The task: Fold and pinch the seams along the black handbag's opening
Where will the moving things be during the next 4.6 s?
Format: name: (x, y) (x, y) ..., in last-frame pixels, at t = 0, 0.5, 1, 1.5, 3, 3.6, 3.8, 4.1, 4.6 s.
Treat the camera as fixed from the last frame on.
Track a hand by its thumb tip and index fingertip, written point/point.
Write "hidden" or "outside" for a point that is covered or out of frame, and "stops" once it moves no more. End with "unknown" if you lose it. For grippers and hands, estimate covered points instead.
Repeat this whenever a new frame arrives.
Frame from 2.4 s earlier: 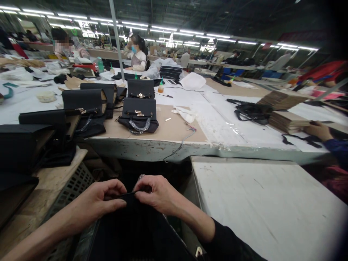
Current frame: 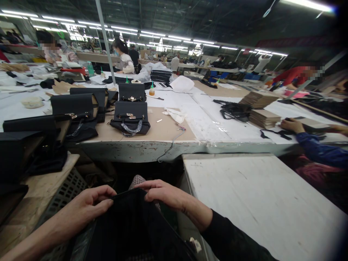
black handbag: (132, 231) (132, 229) (136, 232) (137, 235) (132, 229) (134, 230) (131, 231) (132, 232) (123, 236)
left hand: (118, 198)/(118, 205) (115, 198)/(115, 203) (117, 204)/(122, 194) (114, 211)/(120, 199) (117, 197)/(117, 198) (117, 195)/(119, 196) (116, 195)/(118, 196) (119, 195)/(117, 200) (107, 205)/(105, 203)
right hand: (147, 201)/(132, 193) (148, 210)/(138, 194) (174, 245)/(154, 225) (160, 220)/(143, 200) (137, 193)/(129, 194) (138, 194)/(131, 194) (137, 195)/(130, 194) (137, 195)/(129, 195) (134, 196)/(127, 197)

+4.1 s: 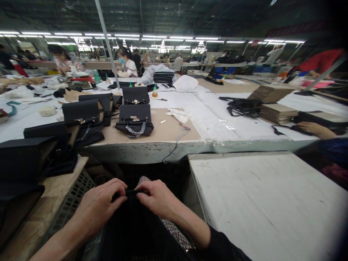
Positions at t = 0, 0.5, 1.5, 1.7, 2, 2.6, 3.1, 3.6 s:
black handbag: (136, 231) (128, 234) (124, 235) (125, 234) (127, 234) (129, 234) (128, 236) (132, 236)
left hand: (123, 195)/(122, 199) (112, 204)/(111, 202) (111, 195)/(113, 199) (112, 196)/(114, 200) (114, 200)/(114, 206) (113, 207)/(115, 213) (121, 206)/(118, 205) (132, 200)/(128, 199)

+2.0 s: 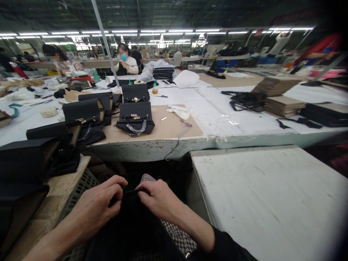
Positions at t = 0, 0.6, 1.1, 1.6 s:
left hand: (117, 199)/(117, 204) (116, 206)/(118, 212) (124, 204)/(121, 203) (134, 198)/(131, 197)

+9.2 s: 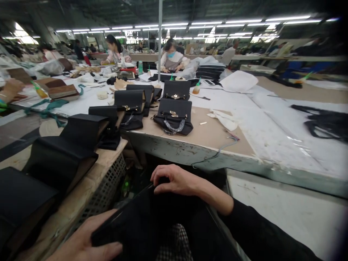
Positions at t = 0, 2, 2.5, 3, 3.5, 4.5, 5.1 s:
black handbag: (152, 228) (158, 223) (154, 227) (151, 233) (156, 226) (191, 236) (194, 232)
right hand: (154, 194)/(156, 188) (156, 189)/(159, 188) (157, 190)/(151, 187) (156, 194)/(152, 192) (157, 194)/(155, 189) outside/(239, 239) outside/(230, 231)

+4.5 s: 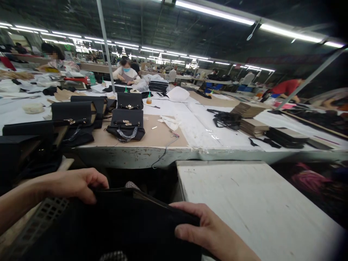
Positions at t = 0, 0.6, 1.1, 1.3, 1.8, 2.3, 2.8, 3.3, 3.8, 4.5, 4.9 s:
black handbag: (128, 226) (135, 222) (137, 219) (133, 219) (130, 221) (131, 220) (134, 218) (132, 220) (131, 219) (133, 219) (130, 221)
left hand: (93, 208)/(109, 204) (127, 201)/(128, 193) (125, 199)/(129, 192) (123, 200)/(123, 196) (125, 204)/(119, 201) (126, 203)/(119, 201) (128, 201)/(121, 199) (126, 203)/(119, 201) (129, 193)/(122, 195) (132, 191)/(126, 195) (132, 191)/(125, 195)
right hand: (175, 231)/(164, 209) (174, 221)/(164, 207) (145, 187)/(150, 198) (136, 189)/(140, 192) (145, 196)/(139, 201) (167, 205)/(162, 213) (156, 191)/(153, 193) (148, 185)/(153, 191) (174, 191)/(165, 191) (165, 201)/(161, 199) (165, 201)/(161, 201)

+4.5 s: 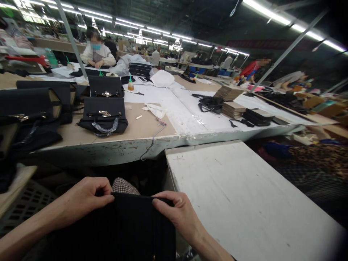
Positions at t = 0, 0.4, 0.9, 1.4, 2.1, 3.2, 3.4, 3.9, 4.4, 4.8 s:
black handbag: (117, 229) (113, 233) (118, 236) (110, 242) (106, 237) stops
left hand: (115, 195)/(107, 201) (114, 196)/(106, 201) (117, 200)/(112, 189) (112, 208)/(106, 198) (72, 219)/(79, 205) (77, 213)/(75, 213) (77, 214)/(71, 215) (81, 209)/(88, 209) (76, 209)/(81, 205) (79, 209)/(82, 207)
right hand: (154, 200)/(149, 198) (153, 201)/(150, 200) (140, 208)/(151, 216) (158, 211)/(156, 218) (106, 219)/(95, 207) (91, 212)/(96, 214) (88, 214)/(93, 216) (90, 212)/(95, 214) (93, 210)/(92, 200) (98, 206)/(93, 203)

